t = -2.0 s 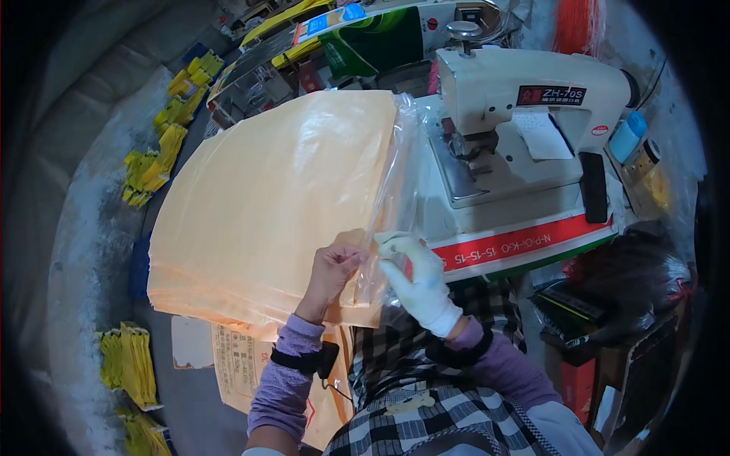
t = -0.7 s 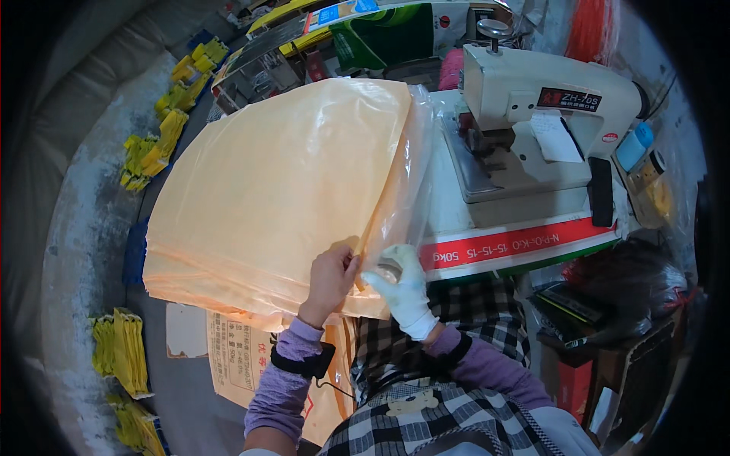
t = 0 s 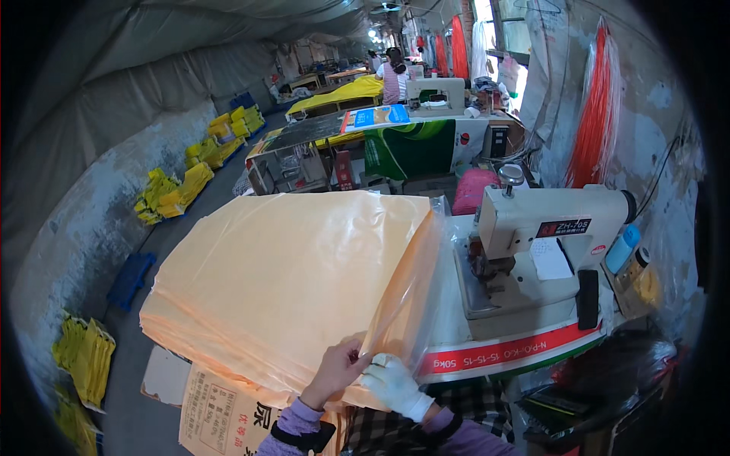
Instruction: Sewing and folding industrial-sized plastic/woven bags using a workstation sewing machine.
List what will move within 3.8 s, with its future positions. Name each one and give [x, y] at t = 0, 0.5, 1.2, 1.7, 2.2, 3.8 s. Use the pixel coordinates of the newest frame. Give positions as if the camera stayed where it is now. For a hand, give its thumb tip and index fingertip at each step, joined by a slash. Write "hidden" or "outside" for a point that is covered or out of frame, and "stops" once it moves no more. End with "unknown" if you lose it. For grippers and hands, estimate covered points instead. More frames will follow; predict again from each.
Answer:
peach woven bag with plastic liner: [294, 285] [318, 316] [325, 319] [322, 320] [282, 333] [358, 297]
left hand: [370, 355]/[361, 357] outside [244, 428]/[246, 427] [257, 453]/[259, 451] [229, 368]/[235, 359] [413, 418]/[407, 428]
right hand: [368, 377]/[365, 370] [419, 322]/[420, 309] [425, 341]/[420, 335] [455, 293]/[461, 288] [371, 433]/[349, 413] [412, 363]/[408, 351]

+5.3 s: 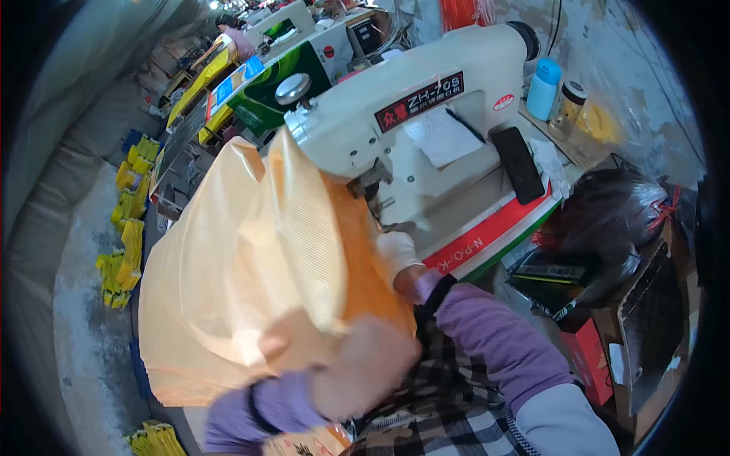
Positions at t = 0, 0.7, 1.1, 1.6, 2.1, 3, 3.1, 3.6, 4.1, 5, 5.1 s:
peach woven bag with plastic liner: [274, 256] [281, 280] [284, 283] [271, 289] [271, 289] [271, 289] [271, 289] [271, 289] [283, 283] stops
left hand: [385, 355]/[380, 355] [394, 384]/[392, 373] [409, 386]/[409, 369] [451, 356]/[449, 353] [360, 245]/[371, 227] [368, 248]/[375, 247] [361, 243]/[371, 243] [320, 213]/[316, 204] [369, 375]/[364, 341] [409, 390]/[410, 369] [412, 392]/[411, 376]
right hand: [382, 257]/[376, 237] [394, 306]/[389, 310] [385, 274]/[388, 244] [409, 210]/[393, 184] [411, 281]/[403, 268] [341, 362]/[355, 359] [344, 358]/[356, 353] [339, 374]/[342, 361] [432, 234]/[434, 227] [394, 315]/[403, 283] [394, 308]/[400, 267]

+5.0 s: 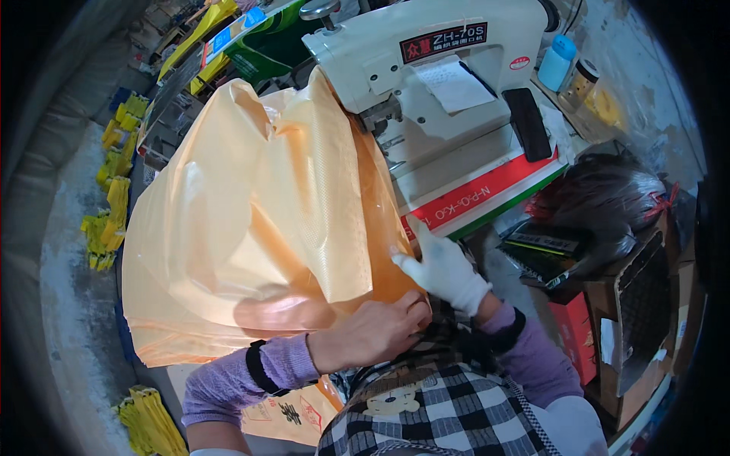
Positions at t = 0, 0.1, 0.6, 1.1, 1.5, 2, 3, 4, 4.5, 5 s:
peach woven bag with plastic liner: [285, 217] [289, 214] [288, 207] [282, 205] [277, 203] [277, 199] [284, 210] [282, 202] stops
left hand: [416, 342]/[420, 317] [420, 343]/[421, 325] [392, 234]/[394, 199] [400, 192]/[388, 151] [393, 167]/[387, 156] [402, 186]/[406, 176] [412, 247]/[422, 235] [370, 179]/[364, 164] [356, 235]/[348, 210] [366, 347]/[385, 327]
right hand: [402, 258]/[412, 225] [401, 250]/[410, 208] [423, 246]/[422, 227] [426, 247]/[425, 263] [406, 219]/[414, 181] [414, 214]/[421, 196] [405, 211]/[414, 174] [413, 254]/[412, 206] [424, 244]/[423, 203] [425, 246]/[425, 213]

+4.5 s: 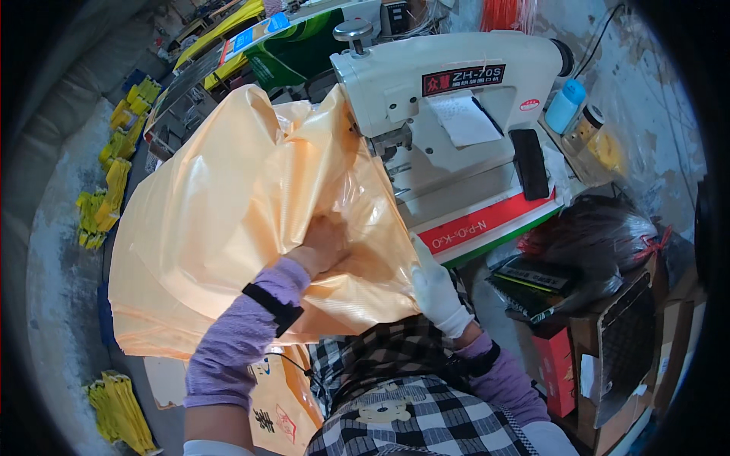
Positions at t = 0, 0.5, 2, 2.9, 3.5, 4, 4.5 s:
peach woven bag with plastic liner: [279, 217] [279, 213] [267, 162] [248, 219] [262, 223] [260, 219] [256, 216]
left hand: [348, 253]/[342, 229] [352, 364]/[372, 346] [238, 194]/[232, 177] [364, 215]/[367, 205] [381, 242]/[383, 210] [377, 246]/[382, 232] [368, 247]/[366, 243]
right hand: [415, 269]/[418, 230] [416, 271]/[418, 239] [388, 209]/[386, 176] [372, 343]/[375, 330] [378, 345]/[392, 335] [386, 339]/[387, 329] [406, 324]/[408, 317]

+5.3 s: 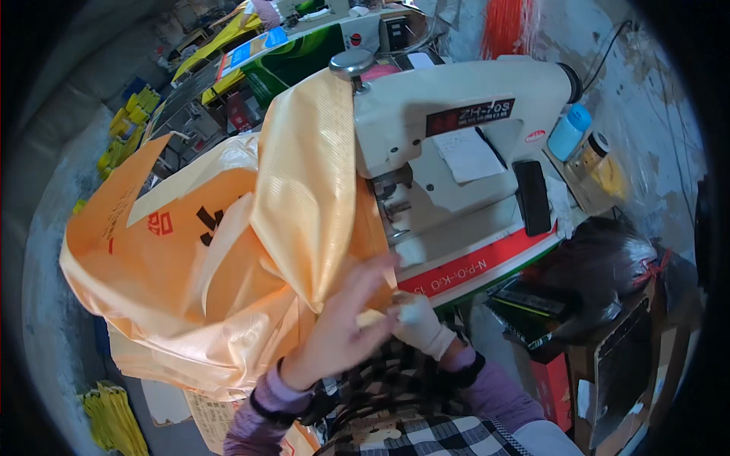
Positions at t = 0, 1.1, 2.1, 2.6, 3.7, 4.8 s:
peach woven bag with plastic liner: [228, 245] [181, 287] outside [257, 419] [248, 426] [242, 426]
left hand: [392, 329]/[396, 285] [140, 420]/[126, 413] outside outside [308, 433]/[284, 427] outside
right hand: [375, 325]/[379, 312] [354, 331]/[344, 329] [273, 408]/[273, 405] [306, 344]/[296, 333] outside [337, 392]/[336, 391]

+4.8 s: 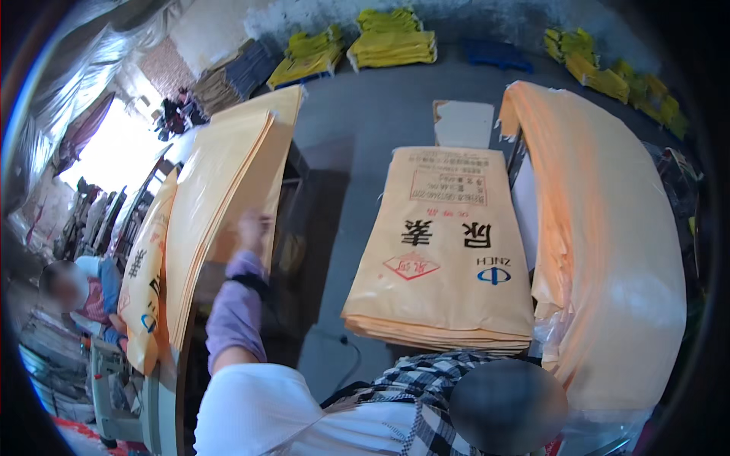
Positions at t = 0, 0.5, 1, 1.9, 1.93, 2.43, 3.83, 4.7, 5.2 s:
peach woven bag with plastic liner: [622, 251] [622, 251] [641, 282] [633, 298] [631, 296] [634, 289] [562, 270] [582, 416] [594, 404]
left hand: [232, 210]/[236, 207] [571, 437]/[576, 434] [584, 428]/[583, 428] [588, 380]/[602, 362] [586, 379]/[605, 362] [624, 357]/[609, 360] [420, 258]/[443, 277] [615, 430]/[611, 439] [588, 442]/[590, 444]
right hand: [517, 433]/[516, 430] outside/[502, 451] [562, 455]/[566, 447] [567, 404]/[565, 409] [568, 403]/[566, 408] [604, 383]/[612, 378] [593, 447]/[604, 447] outside outside

